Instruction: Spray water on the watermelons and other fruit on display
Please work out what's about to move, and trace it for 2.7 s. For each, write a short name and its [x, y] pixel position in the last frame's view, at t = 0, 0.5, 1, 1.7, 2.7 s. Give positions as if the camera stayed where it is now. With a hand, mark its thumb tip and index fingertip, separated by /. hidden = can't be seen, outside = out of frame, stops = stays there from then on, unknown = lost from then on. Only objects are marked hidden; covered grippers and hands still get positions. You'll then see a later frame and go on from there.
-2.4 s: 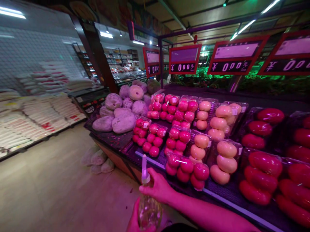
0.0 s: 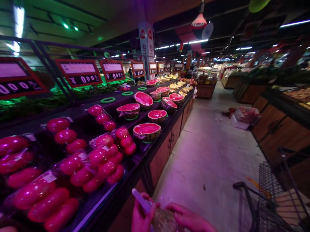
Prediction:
clear spray bottle with white nozzle: [161, 218] [166, 165] [169, 138] [179, 122] [195, 110]
left hand: [153, 201]/[147, 199] [157, 151]/[150, 150] [164, 125]/[161, 128] [175, 113]/[171, 117] [192, 103]/[187, 107]
right hand: [172, 218]/[161, 214] [179, 168]/[168, 162] [179, 140]/[173, 141] [188, 123]/[181, 124] [202, 110]/[195, 113]

